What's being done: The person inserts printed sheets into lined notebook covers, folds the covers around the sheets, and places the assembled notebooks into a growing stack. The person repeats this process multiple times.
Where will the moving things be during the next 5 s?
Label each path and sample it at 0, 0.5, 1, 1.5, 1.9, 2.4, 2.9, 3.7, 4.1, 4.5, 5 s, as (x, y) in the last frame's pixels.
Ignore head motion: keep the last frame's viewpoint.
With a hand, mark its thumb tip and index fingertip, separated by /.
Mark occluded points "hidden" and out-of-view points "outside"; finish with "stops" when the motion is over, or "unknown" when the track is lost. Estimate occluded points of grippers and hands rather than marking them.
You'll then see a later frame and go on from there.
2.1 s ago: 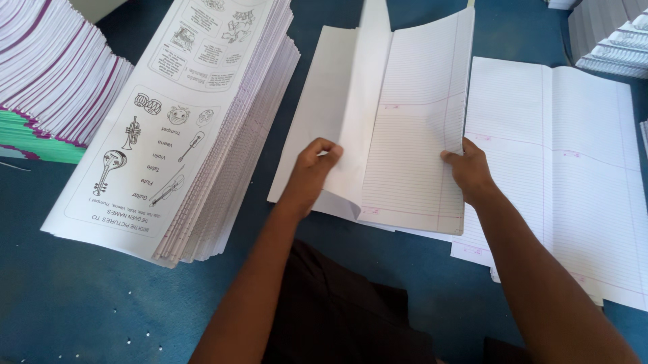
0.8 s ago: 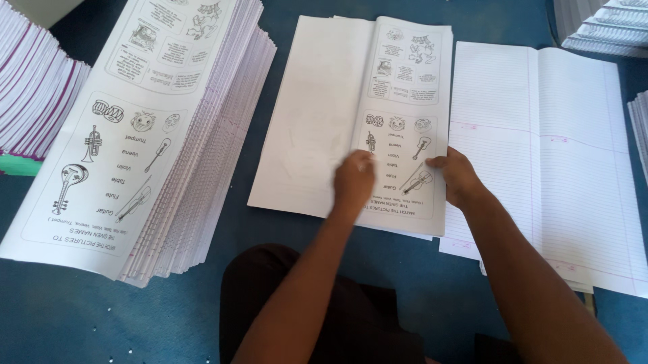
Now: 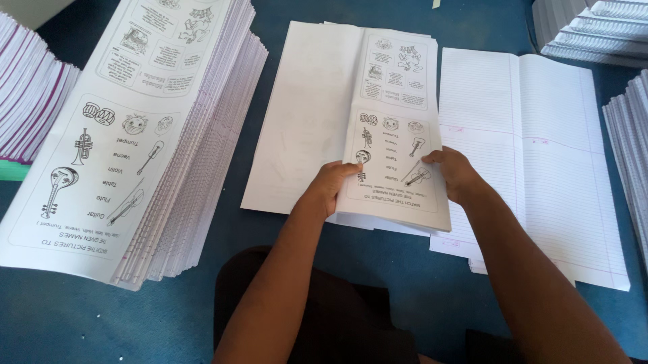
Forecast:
printed cover sheet with instrument pictures: (397, 121) (400, 123) (406, 124) (425, 80) (449, 68) (464, 65) (454, 64) (458, 63) (417, 32) (322, 38) (167, 65)
left hand: (361, 166)/(364, 168) (366, 171)/(371, 175) (361, 164)/(367, 164) (385, 74)/(389, 69) (407, 75)/(413, 70) (395, 88)/(384, 79) (382, 95)/(388, 88) (380, 118)/(384, 114) (339, 72)/(338, 82) (239, 51)/(243, 59) (66, 89)/(73, 92)
right hand: (426, 156)/(423, 153) (433, 147)/(428, 154) (438, 149)/(436, 137) (462, 131)/(457, 109) (498, 80)/(499, 59) (498, 88)/(503, 67) (495, 89)/(500, 68) (480, 113)/(482, 94) (450, 95)/(449, 85) (354, 95)/(350, 83) (190, 117)/(193, 107)

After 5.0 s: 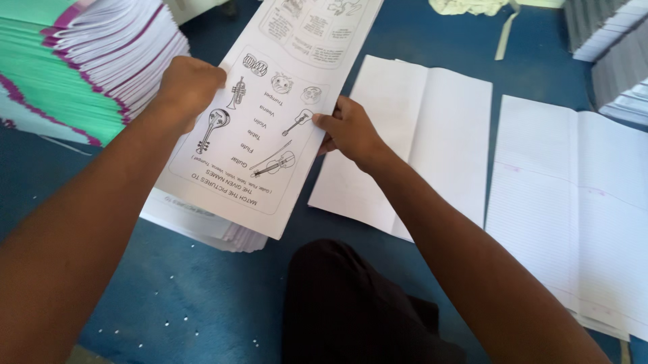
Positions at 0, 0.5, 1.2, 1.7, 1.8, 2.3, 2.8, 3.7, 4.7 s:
printed cover sheet with instrument pictures: (289, 73) (254, 101) stops
left hand: (223, 79)/(223, 82) (190, 103)/(189, 108) (197, 120)/(182, 109) (205, 121)/(186, 109) (215, 111)/(194, 92) (381, 139)/(379, 122) (457, 224)/(456, 204) (467, 234)/(463, 222) (497, 234)/(489, 239)
right hand: (315, 115)/(314, 108) (271, 132)/(287, 127) (272, 140)/(298, 120) (298, 128)/(310, 124) (315, 130)/(325, 125) (432, 169)/(440, 163) (514, 241)/(518, 234) (527, 272)/(526, 264) (549, 250)/(551, 272)

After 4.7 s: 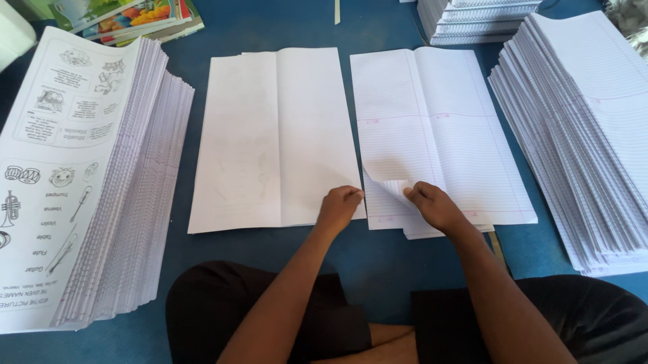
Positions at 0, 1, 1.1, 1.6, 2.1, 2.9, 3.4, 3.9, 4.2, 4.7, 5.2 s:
folded bundle of lined pages: (605, 106) (605, 106) (605, 106) (644, 111) (641, 115) (627, 92) (507, 105) (482, 126) (484, 131) stops
creased lined paper sheets: (433, 133) (430, 138) (430, 140) (430, 140) (431, 138) (430, 138) (418, 138) (404, 142) stops
right hand: (406, 190)/(416, 207) (511, 142)/(535, 115) (540, 137)/(576, 103) (564, 163)/(626, 149) (589, 155)/(602, 156) (588, 107)/(605, 100) (514, 95)/(531, 66) (497, 130)/(507, 121) (500, 140)/(508, 133) stops

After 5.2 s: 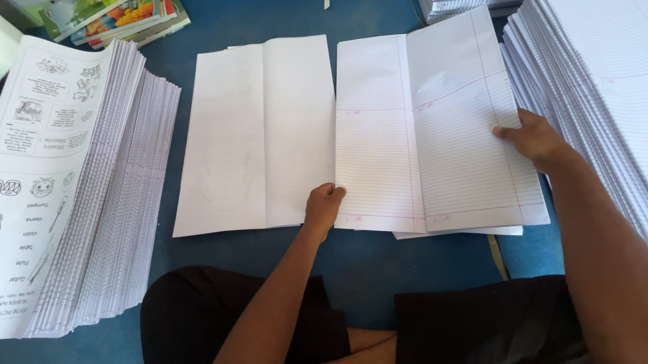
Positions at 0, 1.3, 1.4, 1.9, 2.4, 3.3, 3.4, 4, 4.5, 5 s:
folded bundle of lined pages: (468, 126) (481, 160) (480, 161) (449, 136) (446, 132) (447, 132) (447, 132) (441, 125) (402, 123) (320, 125)
creased lined paper sheets: (395, 134) (442, 123) (441, 123) (449, 136) (446, 132) (447, 132) (447, 132) (441, 125) (402, 123) (320, 125)
left hand: (344, 189)/(344, 202) (451, 179)/(451, 188) (454, 182)/(452, 191) (412, 196)/(401, 186) (400, 192)/(399, 193) (401, 192)/(402, 196) (400, 193)/(402, 196) (379, 196)/(380, 198) (259, 195)/(260, 191) (183, 200)/(172, 200)
right hand: (495, 128)/(507, 120) (497, 116)/(486, 137) (491, 116)/(487, 137) (470, 153)/(483, 154) (471, 152)/(486, 159) (473, 143)/(483, 153) (471, 146)/(483, 157) (465, 145)/(474, 136) (421, 145)/(430, 130) (345, 148)/(354, 136)

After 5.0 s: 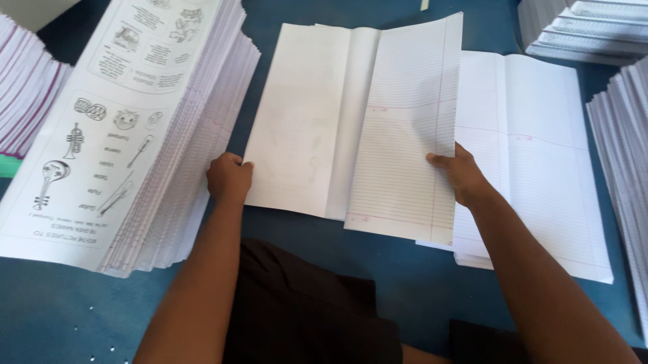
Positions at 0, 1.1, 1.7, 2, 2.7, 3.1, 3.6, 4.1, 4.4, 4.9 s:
printed cover sheet with instrument pictures: (336, 121) (329, 118) (325, 121) (323, 123) (350, 109) (375, 105) (382, 113) (383, 120) (385, 118) (378, 115)
folded bundle of lined pages: (407, 126) (391, 135) (384, 121) (380, 119) (392, 120) (407, 139) (416, 194) hidden hidden hidden
creased lined paper sheets: (407, 126) (391, 135) (384, 121) (380, 119) (392, 120) (407, 139) hidden hidden hidden hidden
left hand: (250, 166)/(239, 163) (243, 163)/(238, 163) (262, 157)/(252, 157) (274, 150)/(269, 159) (332, 145)/(339, 156) (361, 158)/(366, 168) (352, 147)/(365, 174) (330, 158)/(323, 155) (338, 167)/(339, 163) (338, 157)/(349, 162)
right hand: (429, 155)/(436, 146) (410, 163)/(418, 155) (406, 144)/(413, 135) (399, 140)/(408, 130) (399, 140)/(406, 132) (405, 127)/(408, 132) (400, 128)/(402, 136) (409, 144)/(407, 143) (417, 136)/(414, 143) (417, 127)/(415, 139)

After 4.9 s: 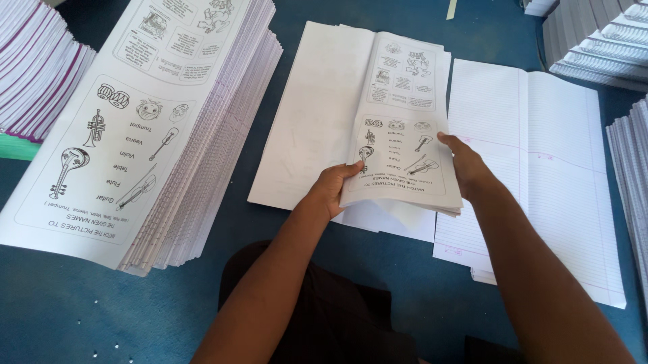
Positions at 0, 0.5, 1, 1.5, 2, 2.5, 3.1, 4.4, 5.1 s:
printed cover sheet with instrument pictures: (399, 121) (405, 130) (417, 148) (439, 137) (478, 110) (522, 92) (528, 105) (476, 61) (228, 42)
left hand: (361, 161)/(370, 167) (370, 184)/(369, 186) (381, 196)/(378, 194) (394, 166)/(396, 165) (431, 91)/(435, 91) (464, 79)/(471, 72) (447, 106)/(450, 100) (416, 58)/(414, 63) (178, 4)/(180, 2)
right hand: (443, 137)/(438, 150) (431, 159)/(430, 165) (442, 181)/(446, 180) (472, 178)/(470, 160) (503, 171)/(509, 151) (589, 90)/(588, 81) (582, 117)/(579, 90) (517, 124)/(512, 111) (280, 92)/(278, 80)

